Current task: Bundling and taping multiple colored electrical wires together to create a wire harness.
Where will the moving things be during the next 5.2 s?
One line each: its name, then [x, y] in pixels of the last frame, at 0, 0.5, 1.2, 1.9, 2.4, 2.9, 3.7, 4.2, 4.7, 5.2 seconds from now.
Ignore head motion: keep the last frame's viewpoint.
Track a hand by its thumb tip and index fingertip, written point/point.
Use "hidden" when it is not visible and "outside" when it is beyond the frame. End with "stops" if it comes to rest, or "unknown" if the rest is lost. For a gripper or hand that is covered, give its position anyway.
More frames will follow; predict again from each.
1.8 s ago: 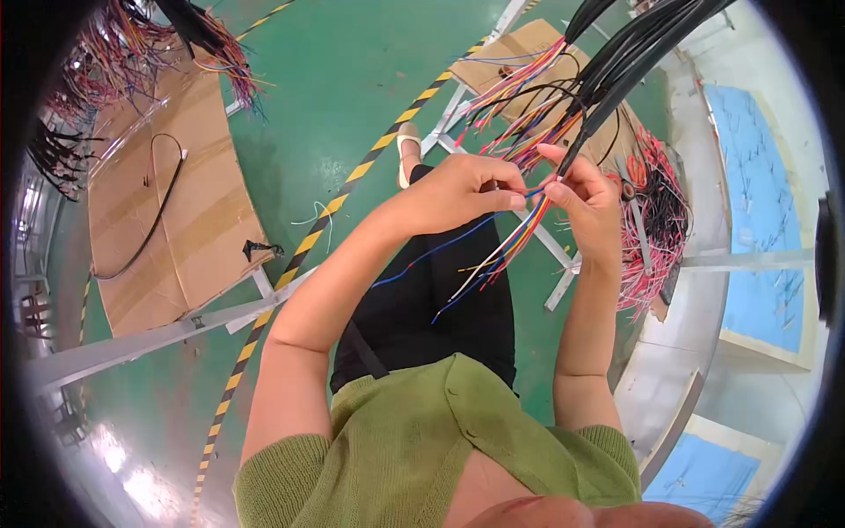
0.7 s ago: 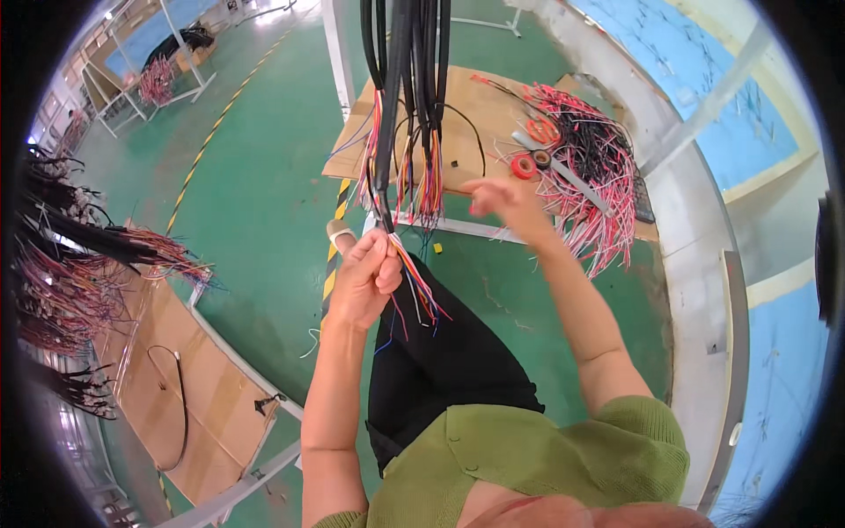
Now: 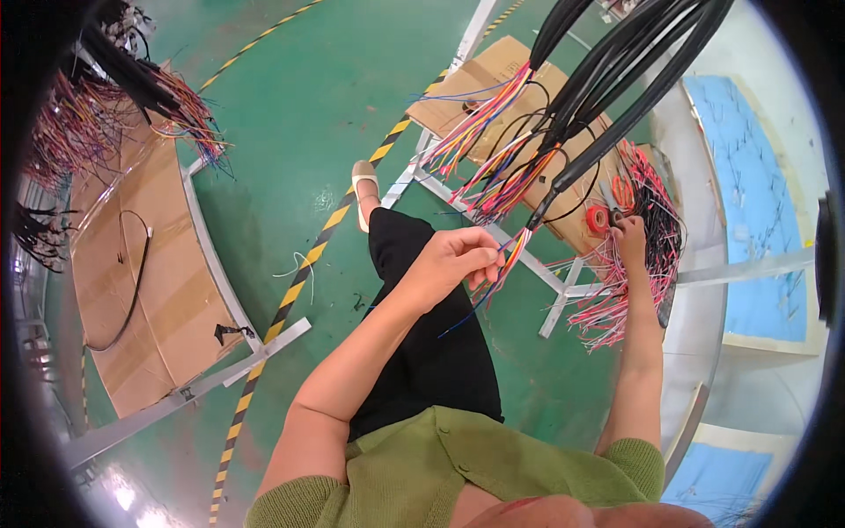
black-sleeved wire harness with colored wires and thin black branch: [544, 207] [524, 171] [573, 177] [569, 173] [577, 166] [581, 178] [510, 171] [402, 160] [516, 170] [518, 151]
roll of black electrical tape: [619, 218] [509, 284] [520, 256] [534, 218] [537, 211] [542, 225] [482, 222] [387, 207] [474, 206] [477, 176]
steel ruler: [557, 165] [557, 165] [557, 165] [557, 165] [557, 165] [557, 165] [557, 165] [579, 194] [635, 244] [526, 257]
left hand: [495, 250]/[497, 261] [477, 213]/[480, 216] [520, 222]/[518, 217] [516, 227]/[520, 239] [518, 215]/[518, 230] [523, 222]/[524, 238] [470, 230]/[478, 240] [388, 214]/[401, 223] [471, 215]/[480, 224] [470, 185]/[477, 194]
right hand: [613, 227]/[619, 221] [523, 308]/[508, 270] [457, 261]/[455, 218] [546, 239]/[522, 193] [549, 234]/[526, 187] [559, 251]/[527, 207] [489, 249]/[473, 204] [592, 182]/[594, 178] [632, 247]/[637, 246] [498, 272]/[491, 259]

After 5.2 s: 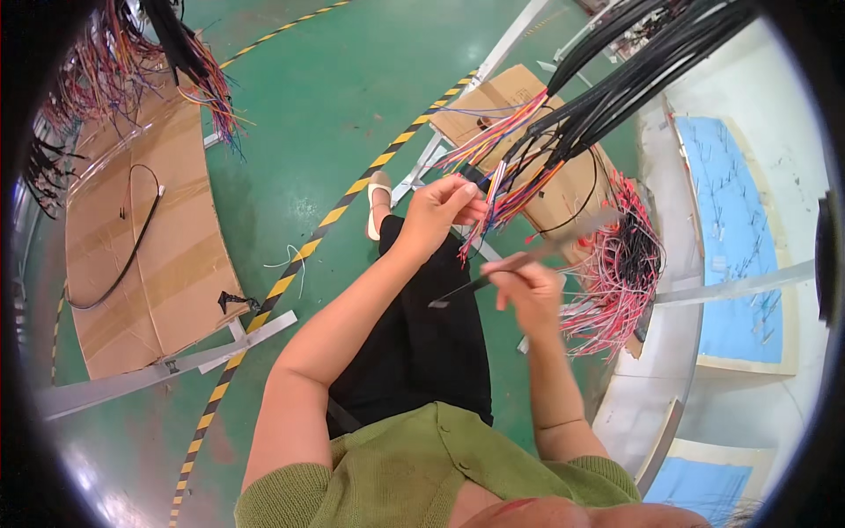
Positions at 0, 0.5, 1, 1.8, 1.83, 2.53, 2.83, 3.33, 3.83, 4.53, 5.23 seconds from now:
black-sleeved wire harness with colored wires and thin black branch: [516, 150] [544, 149] [565, 154] [565, 166] [566, 166] [564, 164] [551, 169] [542, 172] [561, 180] [568, 198] [571, 198]
roll of black electrical tape: [475, 177] [491, 170] [505, 171] [509, 180] [509, 180] [507, 195] [506, 196] [505, 217] [506, 204] hidden hidden
steel ruler: [526, 257] [467, 238] [475, 234] [490, 228] [490, 228] [586, 274] stops
left hand: [468, 185]/[476, 194] [488, 183]/[493, 189] [501, 188]/[505, 196] [507, 195]/[507, 205] [507, 195]/[507, 204] [500, 203]/[504, 210] [498, 201]/[500, 212] [495, 216]/[493, 222] [501, 225]/[494, 232] [506, 225]/[501, 236] [510, 228]/[536, 216]
right hand: [497, 272]/[490, 259] [453, 245]/[460, 243] [463, 233]/[471, 219] [466, 232]/[470, 226] [466, 231]/[470, 226] [578, 267]/[565, 255] [445, 236]/[445, 221] [507, 232]/[500, 185] [513, 242]/[519, 213] [510, 237]/[503, 220] [527, 225]/[518, 221]

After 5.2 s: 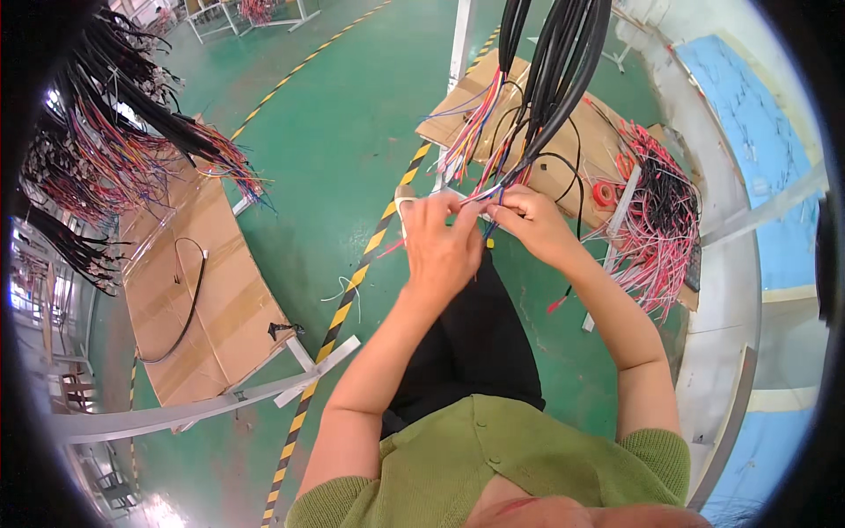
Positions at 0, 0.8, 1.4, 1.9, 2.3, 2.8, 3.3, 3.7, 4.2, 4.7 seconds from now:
black-sleeved wire harness with colored wires and thin black branch: [519, 166] [509, 181] [502, 178] [499, 180] [493, 173] [507, 174] [539, 173] [577, 187] [578, 187] [599, 190]
roll of black electrical tape: hidden [512, 231] [457, 225] [456, 231] [456, 237] [461, 217] [508, 221] [561, 235] [561, 217] [608, 215]
left hand: [467, 219]/[477, 199] [478, 235]/[472, 202] [482, 245]/[478, 231] [462, 236]/[468, 236] [468, 240]/[465, 211] [477, 232]/[466, 203] [522, 250]/[499, 214] [551, 242]/[550, 233] [552, 228]/[553, 210] [575, 209]/[569, 206]
right hand: [495, 210]/[492, 210] [498, 215]/[505, 235] [466, 236]/[453, 209] [482, 228]/[486, 229] [504, 256]/[488, 245] [490, 223]/[489, 224] [531, 220]/[532, 215] [578, 237]/[582, 239] [574, 239]/[563, 242] [592, 236]/[586, 223]

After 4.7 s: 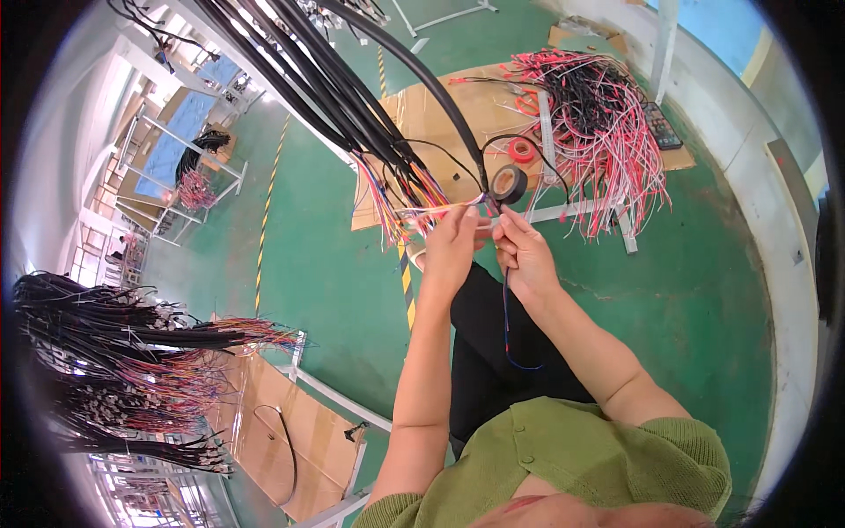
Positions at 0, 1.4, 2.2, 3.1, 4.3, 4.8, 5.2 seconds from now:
black-sleeved wire harness with colored wires and thin black branch: [482, 173] [474, 199] [492, 188] [483, 187] [477, 193] [494, 183] [485, 193]
roll of black electrical tape: [508, 183] [517, 229] [497, 255] [524, 225] [480, 216] [519, 195] [489, 233]
left hand: [471, 210]/[475, 205] [495, 237]/[484, 216] [487, 230]/[486, 218] [488, 238]/[485, 213] [478, 240]/[471, 210] [490, 220]/[488, 207] [500, 245]/[485, 231]
right hand: [506, 215]/[498, 207] [508, 255]/[498, 252] [537, 247]/[524, 232] [524, 245]/[520, 239] [502, 241]/[499, 247] [520, 232]/[514, 225] [533, 244]/[510, 218]

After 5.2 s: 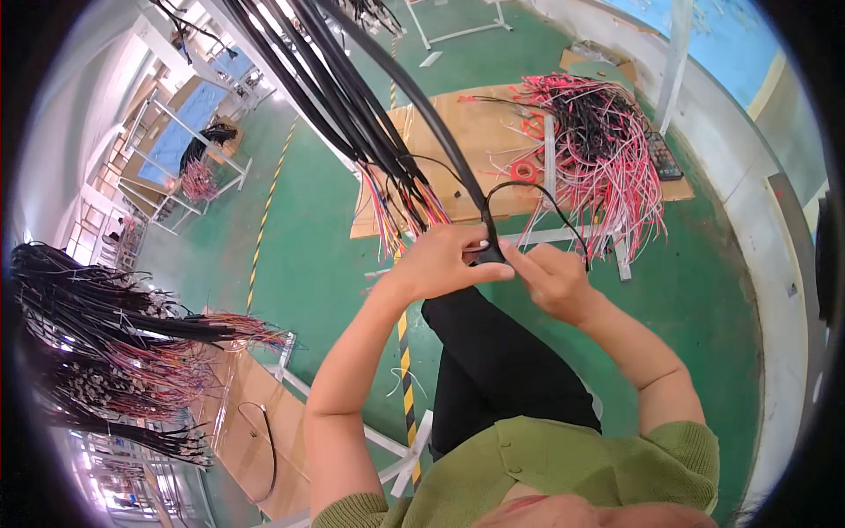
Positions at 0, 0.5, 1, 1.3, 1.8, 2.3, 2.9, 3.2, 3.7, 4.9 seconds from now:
black-sleeved wire harness with colored wires and thin black branch: [486, 215] [496, 212] [492, 207] [497, 206] [510, 206] [513, 211] [499, 209] [501, 217] [507, 199] [445, 243]
roll of black electrical tape: [486, 255] [499, 257] [499, 229] [529, 229] [538, 228] [514, 254] [504, 229] [524, 231] [517, 256] [490, 260]
left hand: [496, 267]/[483, 252] [503, 268]/[505, 241] [480, 242]/[473, 223] [490, 251]/[488, 241] [496, 245]/[494, 242] [519, 266]/[504, 249] [495, 254]/[488, 227] [496, 255]/[488, 235] [504, 239]/[503, 232] [460, 268]/[461, 263]
right hand: [528, 268]/[508, 241] [519, 258]/[527, 248] [511, 251]/[505, 263] [519, 250]/[506, 253] [526, 249]/[523, 242] [534, 255]/[529, 245] [516, 250]/[509, 262] [516, 258]/[504, 263] [537, 239]/[530, 232] [463, 294]/[469, 277]

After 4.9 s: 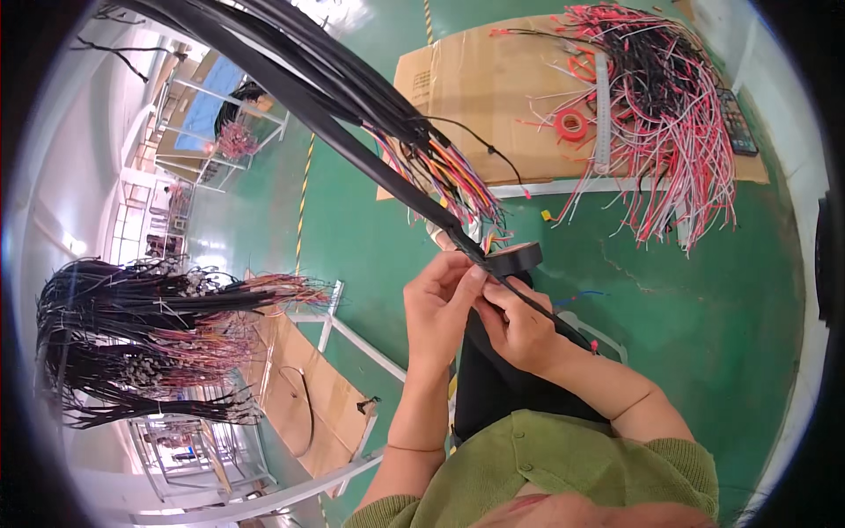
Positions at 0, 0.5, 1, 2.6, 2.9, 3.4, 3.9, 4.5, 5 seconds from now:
black-sleeved wire harness with colored wires and thin black branch: [458, 236] [412, 227] [420, 204] [340, 274] [328, 288] [340, 283] [454, 154] [394, 149] [394, 149]
roll of black electrical tape: [514, 259] hidden hidden [616, 121] stops
black-sleeved wire harness with colored wires: [353, 118] [353, 118] [353, 118] [353, 118] [353, 118] [353, 118] [353, 118] [352, 118] [314, 238]
left hand: [476, 268]/[479, 259] [457, 248]/[461, 247] [451, 209]/[447, 209] [381, 318]/[390, 304] [371, 313]/[362, 300] [379, 311]/[411, 320] [471, 304]/[464, 299] [363, 116]/[351, 121] [342, 252]/[356, 254]
right hand: [479, 299]/[484, 283] [444, 261]/[474, 257] [446, 219]/[468, 201] [375, 266]/[386, 261] [357, 277]/[368, 277] [373, 282]/[389, 280] [477, 158]/[480, 179] [455, 254]/[453, 249] [332, 237]/[322, 202]

